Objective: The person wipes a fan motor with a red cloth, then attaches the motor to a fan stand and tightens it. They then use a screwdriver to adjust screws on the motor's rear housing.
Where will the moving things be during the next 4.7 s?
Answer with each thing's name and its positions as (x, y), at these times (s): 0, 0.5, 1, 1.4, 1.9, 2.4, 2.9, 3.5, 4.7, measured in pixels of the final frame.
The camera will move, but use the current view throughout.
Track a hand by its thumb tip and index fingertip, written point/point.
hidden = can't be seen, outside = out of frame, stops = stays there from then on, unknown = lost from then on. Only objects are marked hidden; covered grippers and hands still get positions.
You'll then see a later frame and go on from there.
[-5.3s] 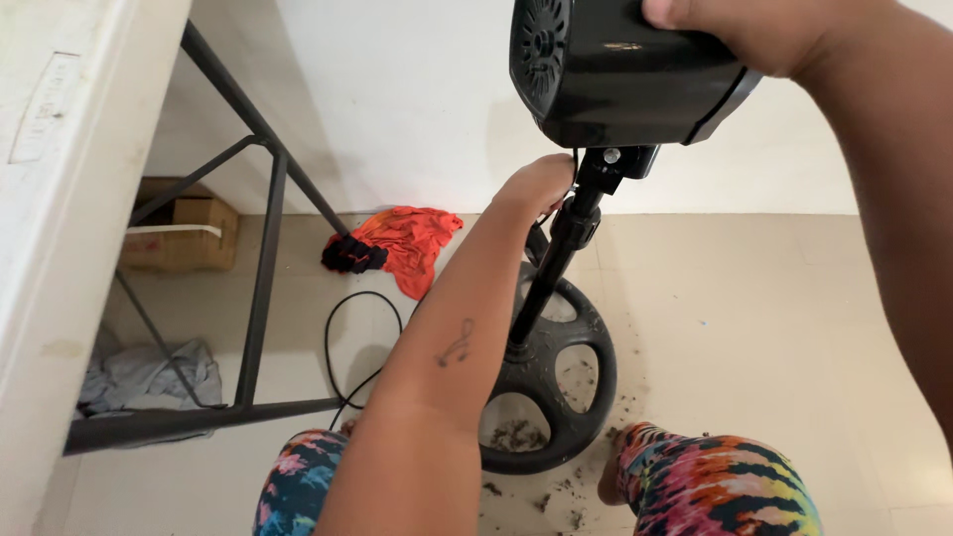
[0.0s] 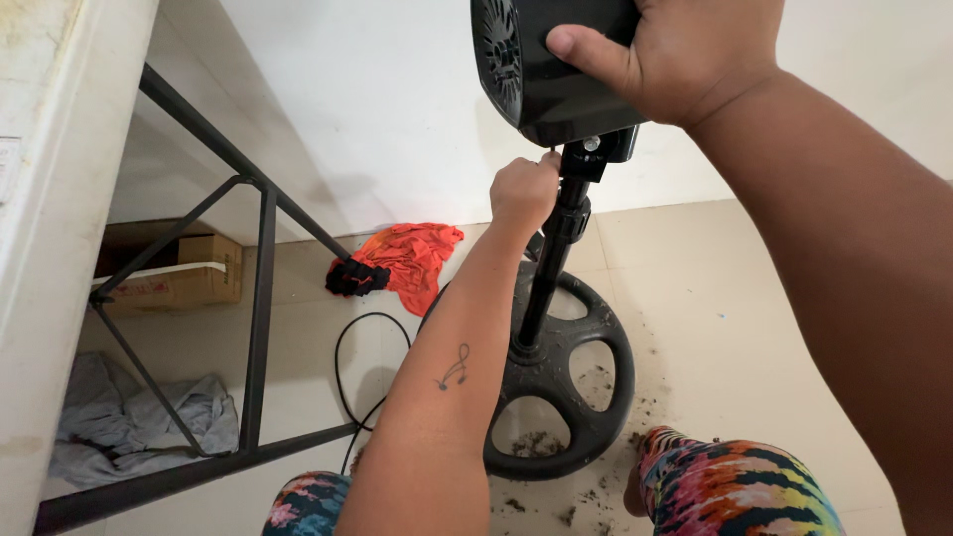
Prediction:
black fan motor on pedestal stand: (569, 74) (562, 82) (573, 80) (565, 102) (596, 224) (582, 233) (571, 232) (641, 221) (566, 252)
left hand: (551, 153)/(544, 183) (551, 160)/(548, 195) (551, 161)/(551, 198) (514, 195)/(521, 213) (478, 248)/(468, 225) (474, 225)/(476, 207) (515, 216)/(475, 202) (531, 153)/(499, 158) (472, 211)/(433, 203)
right hand: (574, 52)/(605, 0) (580, 67)/(606, 12) (566, 58)/outside (531, 123)/(578, 8) (544, 264)/(588, 139) (796, 223)/(718, 217) (707, 147)/(631, 165) (907, 94)/(686, 124) (728, 233)/(637, 226)

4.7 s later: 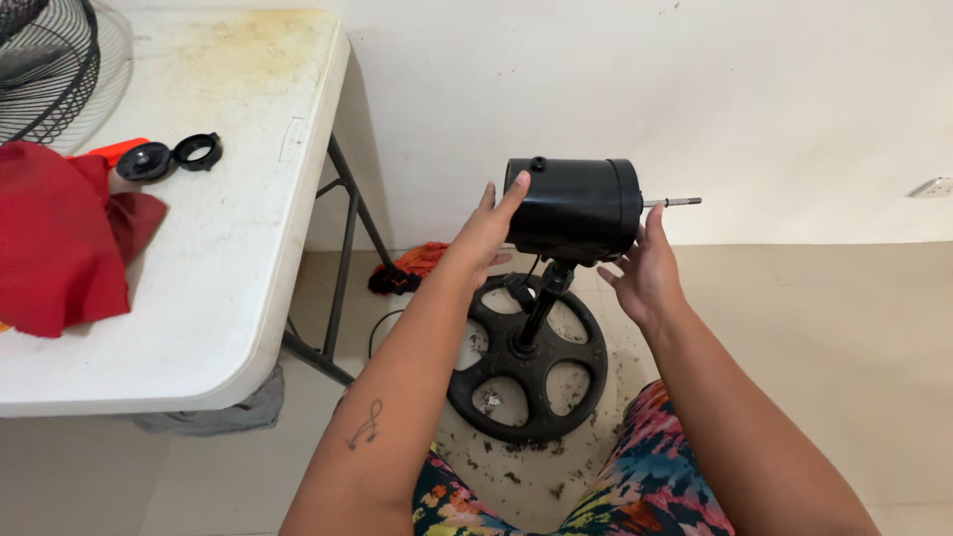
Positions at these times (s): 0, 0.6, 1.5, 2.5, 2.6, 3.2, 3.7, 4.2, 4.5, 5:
red cloth: (67, 235) (67, 235) (107, 213) (153, 268) (183, 259) (195, 239) (189, 228) (144, 262) stops
small metal bracket with screw: hidden hidden hidden outside outside (66, 301) outside (349, 207) (335, 213) (371, 256)
left hand: (527, 176)/(491, 188) (486, 250)/(448, 213) (83, 251)/(28, 192) (209, 309)/(178, 258) (205, 310)/(174, 254) (232, 296)/(213, 258) (232, 282)/(207, 245) (303, 250)/(263, 209) (338, 222)/(334, 196) (371, 251)/(372, 245)
right hand: (662, 205)/(616, 212) (486, 298)/(478, 293) (284, 292)/(284, 279) (48, 235)/(58, 196) (34, 258)/(35, 223) (103, 295)/(72, 289) (40, 222)/(31, 211) (365, 210)/(372, 206) (362, 217)/(370, 213) (452, 272)/(460, 245)

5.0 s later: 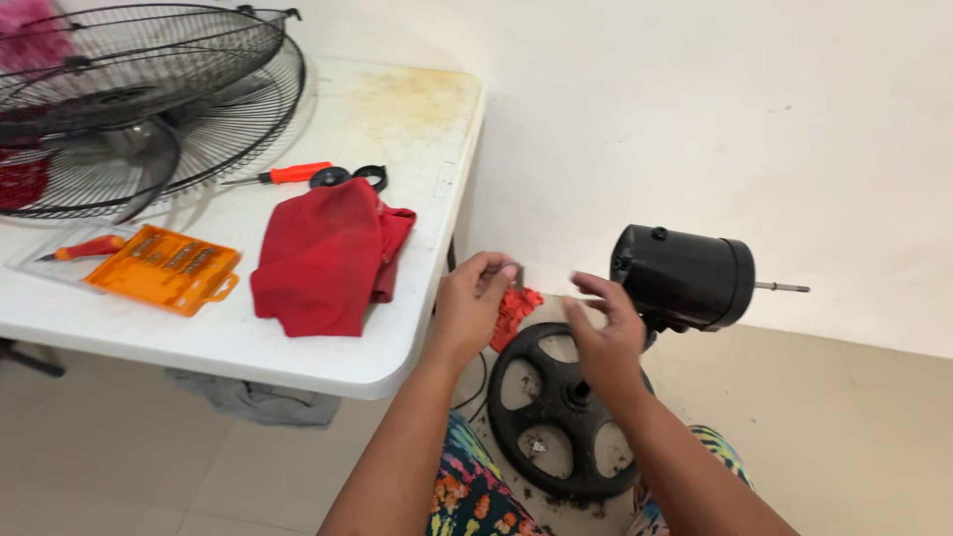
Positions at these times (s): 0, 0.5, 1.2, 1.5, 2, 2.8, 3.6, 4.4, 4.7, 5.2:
black fan motor on pedestal stand: (682, 277) (682, 277) (675, 268) (672, 269) (692, 275) (707, 283) (707, 269) stops
small metal bracket with screw: (517, 275) (569, 258) hidden hidden hidden hidden (680, 322) stops
left hand: (511, 272)/(509, 268) (564, 249)/(568, 251) (611, 249)/(611, 251) (599, 246)/(602, 252) (609, 274)/(612, 277) (625, 295)/(629, 296) (670, 321)/(670, 312) stops
right hand: (571, 302)/(580, 280) (739, 338)/(716, 328) (745, 324)/(702, 302) (756, 318)/(699, 286) (783, 289)/(713, 262) (773, 277)/(714, 269) (681, 335)/(683, 331) (675, 331)/(677, 329) stops

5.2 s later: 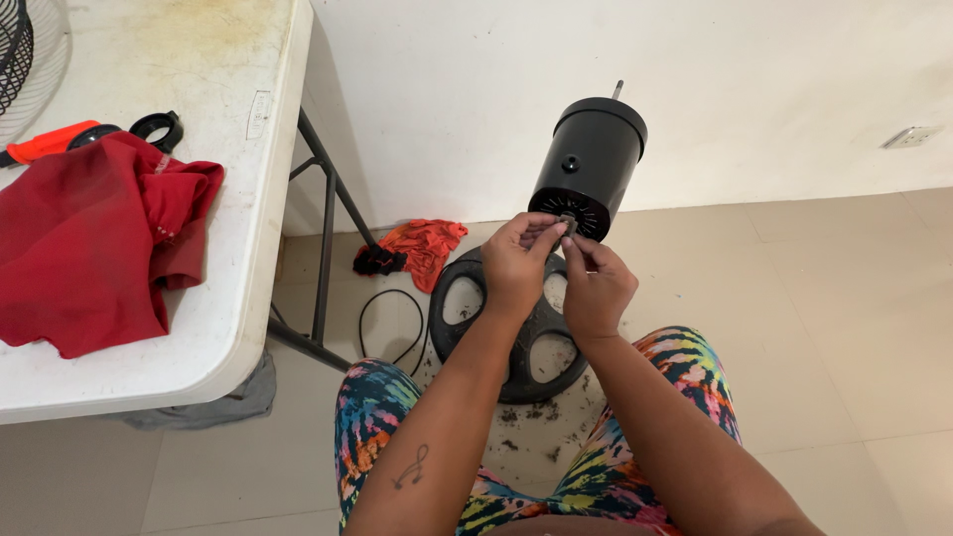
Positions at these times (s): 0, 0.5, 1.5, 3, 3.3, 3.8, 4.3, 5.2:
red cloth: (101, 241) (101, 241) (101, 241) (90, 264) (127, 276) (123, 288) (128, 274) (87, 256)
orange-handled screwdriver: (37, 146) (37, 146) (37, 146) (37, 146) (37, 146) (56, 155) (24, 128) (554, 290)
left hand: (561, 226)/(556, 221) (562, 217)/(541, 221) (562, 235)/(547, 203) (147, 210)/(105, 200) (130, 227)/(97, 208) (113, 224)/(86, 218) (121, 217)/(88, 211) (481, 192)/(451, 124)
right hand: (569, 239)/(573, 236) (570, 235)/(581, 255) (434, 244)/(448, 246) (104, 200)/(111, 171) (67, 162)/(77, 142) (101, 167)/(100, 139) (69, 127)/(58, 111) (554, 312)/(554, 297)

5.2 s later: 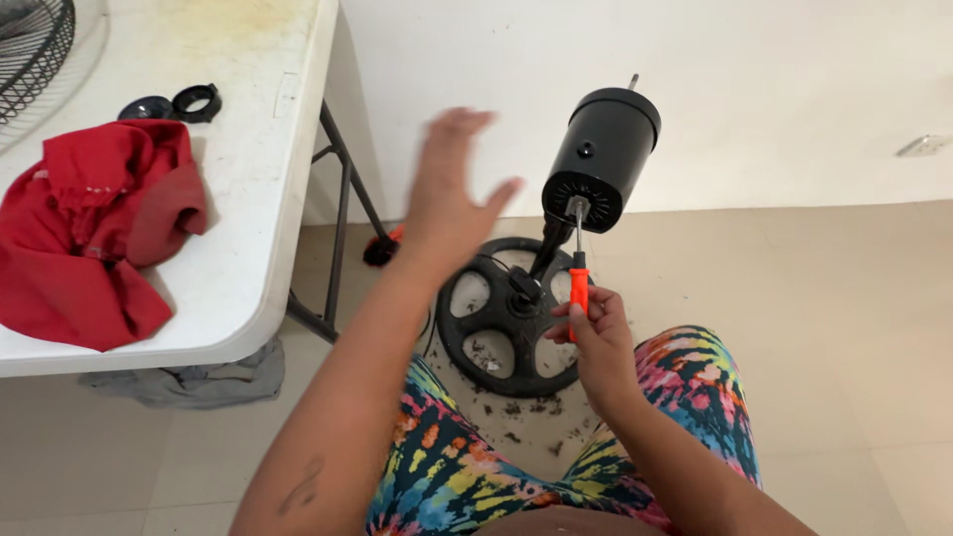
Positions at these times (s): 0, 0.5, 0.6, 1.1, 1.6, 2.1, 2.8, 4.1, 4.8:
orange-handled screwdriver: (579, 286) (583, 293) (580, 292) (577, 291) (580, 289) (579, 288) (578, 288) (578, 286) (598, 280)
left hand: (516, 186)/(492, 118) (574, 220)/(623, 156) (569, 215)/(621, 161) (578, 209)/(621, 160) stops
right hand: (578, 308)/(578, 294) (582, 311)/(579, 301) (582, 310)/(579, 301) (577, 309)/(575, 299) (581, 305)/(576, 295) (582, 304)/(574, 296) (580, 304)/(573, 293) (581, 300)/(574, 292) (599, 290)/(594, 288)

